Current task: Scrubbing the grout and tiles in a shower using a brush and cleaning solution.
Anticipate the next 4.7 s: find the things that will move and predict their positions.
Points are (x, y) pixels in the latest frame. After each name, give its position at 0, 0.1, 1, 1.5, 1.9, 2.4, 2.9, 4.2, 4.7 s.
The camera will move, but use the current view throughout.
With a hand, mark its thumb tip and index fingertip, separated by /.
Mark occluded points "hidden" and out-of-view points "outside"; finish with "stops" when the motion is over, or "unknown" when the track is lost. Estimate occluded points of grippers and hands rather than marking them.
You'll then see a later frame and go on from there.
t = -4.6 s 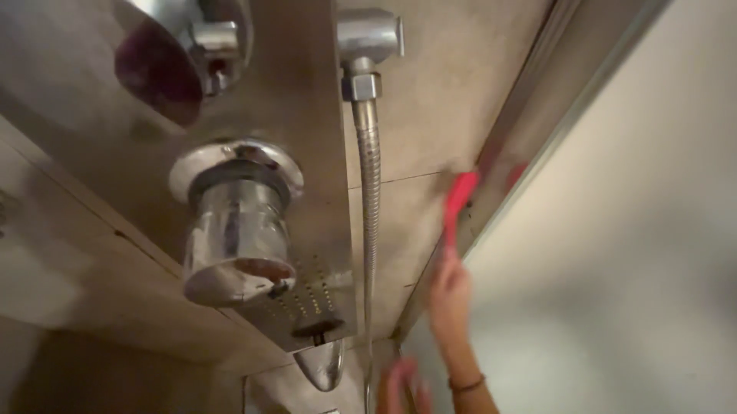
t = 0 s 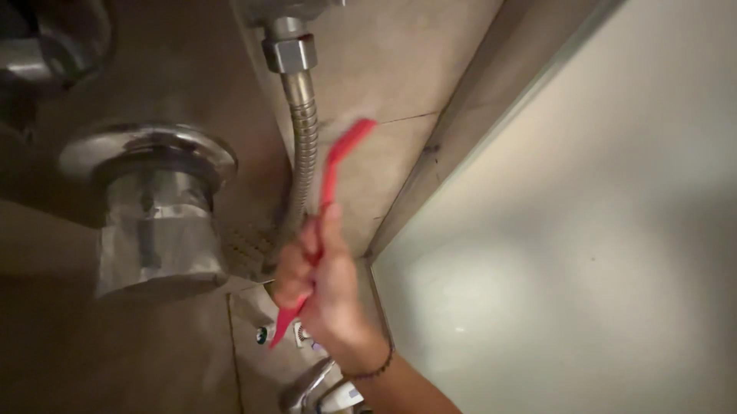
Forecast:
red scrub brush: (327, 207) (374, 222) (346, 259) (364, 228) (357, 245) (352, 240) (332, 258) (380, 232) (417, 231)
metal shower hose: (295, 213) (295, 213) (297, 219) (270, 298) (292, 227) (291, 228) (288, 238) stops
right hand: (337, 208)/(316, 253) (385, 205)/(362, 240) (357, 261)/(355, 310) (359, 216)/(350, 247) (369, 222)/(363, 257) (355, 228)/(348, 266) (343, 239)/(330, 278) (374, 226)/(389, 243) (396, 229)/(417, 248)

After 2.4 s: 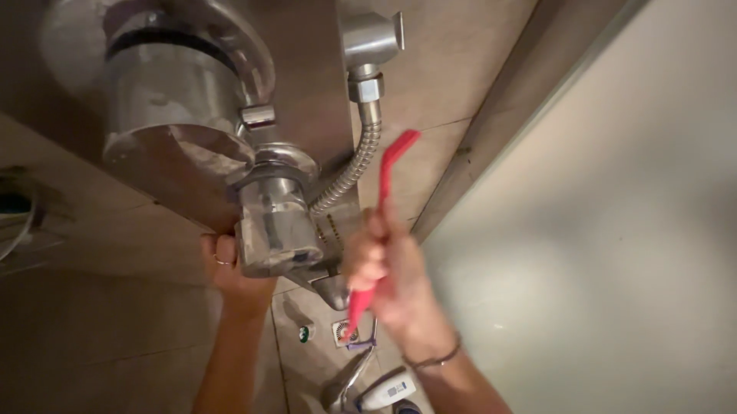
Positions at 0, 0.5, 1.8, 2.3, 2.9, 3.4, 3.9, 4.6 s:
red scrub brush: (382, 219) (362, 234) (408, 212) (446, 213) (432, 209) (441, 192) (440, 175) (456, 163)
metal shower hose: (322, 204) (319, 214) (317, 208) (315, 209) (320, 205) (314, 205) (297, 204) (325, 183)
right hand: (386, 206)/(378, 244) (373, 217)/(359, 254) (402, 206)/(416, 223) (425, 210)/(445, 230) (415, 204)/(431, 213) (432, 197)/(431, 229) (437, 176)/(420, 211) (453, 163)/(443, 197)

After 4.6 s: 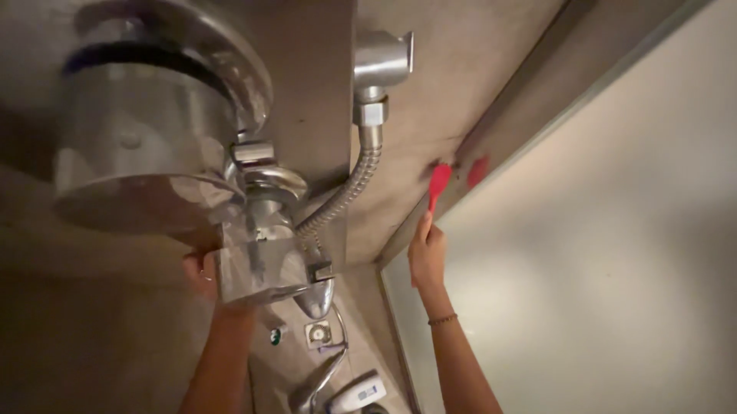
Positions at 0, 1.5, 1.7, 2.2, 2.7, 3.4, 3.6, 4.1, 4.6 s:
red scrub brush: (430, 212) (405, 156) (418, 232) (414, 297) (356, 99) (368, 120) (423, 124) (399, 118) (382, 110)
metal shower hose: (309, 227) (307, 222) (301, 214) (253, 249) (265, 254) (262, 254) (259, 261) (256, 250) (257, 251)
left hand: (249, 265)/(231, 266) (249, 260)/(240, 254) (258, 257)/(244, 255) (265, 245)/(251, 237) (272, 252)/(260, 245) stops
right hand: (427, 211)/(418, 241) (402, 161)/(402, 203) (411, 247)/(405, 262) (414, 318)/(407, 300) (368, 121)/(373, 122) (383, 143)/(384, 147) (404, 147)/(404, 158) (399, 136)/(388, 146) (378, 129)/(381, 138)

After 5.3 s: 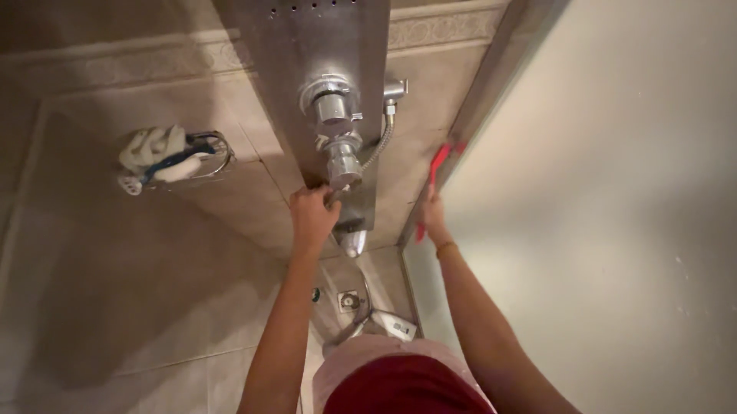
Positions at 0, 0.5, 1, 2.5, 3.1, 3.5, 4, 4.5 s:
red scrub brush: (432, 186) (395, 190) (397, 177) (397, 166) (406, 192) (389, 188) (422, 183) (435, 169)
metal shower hose: (333, 199) (331, 196) (363, 162) (359, 158) (354, 157) (355, 157) stops
right hand: (431, 182)/(427, 191) (398, 185)/(390, 197) (400, 169)/(393, 187) (395, 169)/(400, 169) (405, 196)/(406, 197) (400, 178)/(388, 197) (429, 175)/(416, 188) (435, 167)/(424, 183)

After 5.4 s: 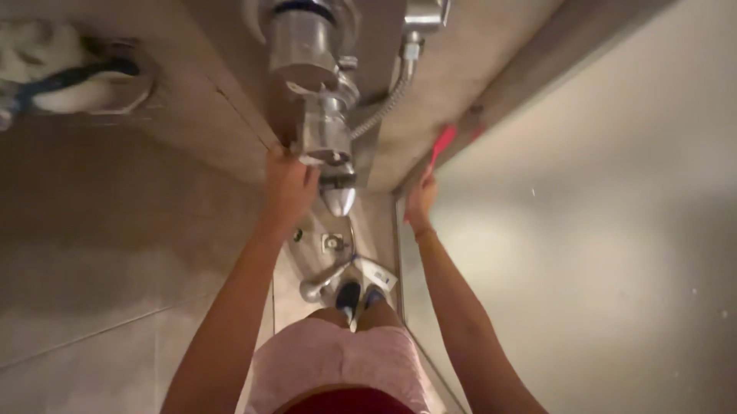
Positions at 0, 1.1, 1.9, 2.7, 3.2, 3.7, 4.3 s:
red scrub brush: (430, 169) (452, 142) (425, 153) (390, 150) (414, 136) (419, 131) (380, 125)
metal shower hose: (359, 131) hidden (311, 159) (321, 161) (327, 164) (323, 162) (319, 154)
right hand: (429, 167)/(419, 169) (444, 145)/(430, 167) (423, 152)/(415, 170) (397, 148)/(393, 161) (397, 139)/(392, 155) (416, 133)/(409, 156) (381, 125)/(380, 133)

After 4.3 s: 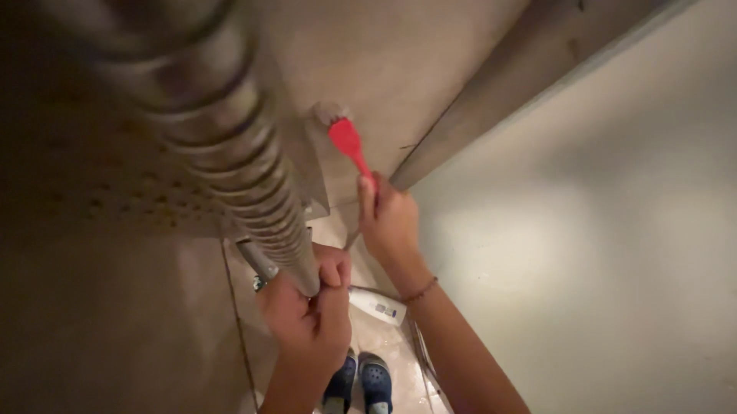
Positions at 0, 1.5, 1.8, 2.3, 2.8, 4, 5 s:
red scrub brush: (366, 175) (422, 151) (435, 126) (417, 142) (395, 190) (411, 242) (475, 169)
metal shower hose: (302, 276) (300, 274) (303, 278) (308, 278) (319, 278) (391, 266) (378, 269)
left hand: (331, 270)/(331, 275) (319, 271)/(319, 274) (322, 271)/(319, 277) (326, 271)/(325, 276) (337, 276)/(337, 280) (400, 243)/(407, 227) (394, 242)/(406, 213)
right hand: (368, 176)/(367, 183) (413, 159)/(406, 188) (427, 138)/(408, 170) (410, 156)/(398, 189) (395, 198)/(392, 218) (401, 262)/(412, 245) (456, 204)/(474, 179)

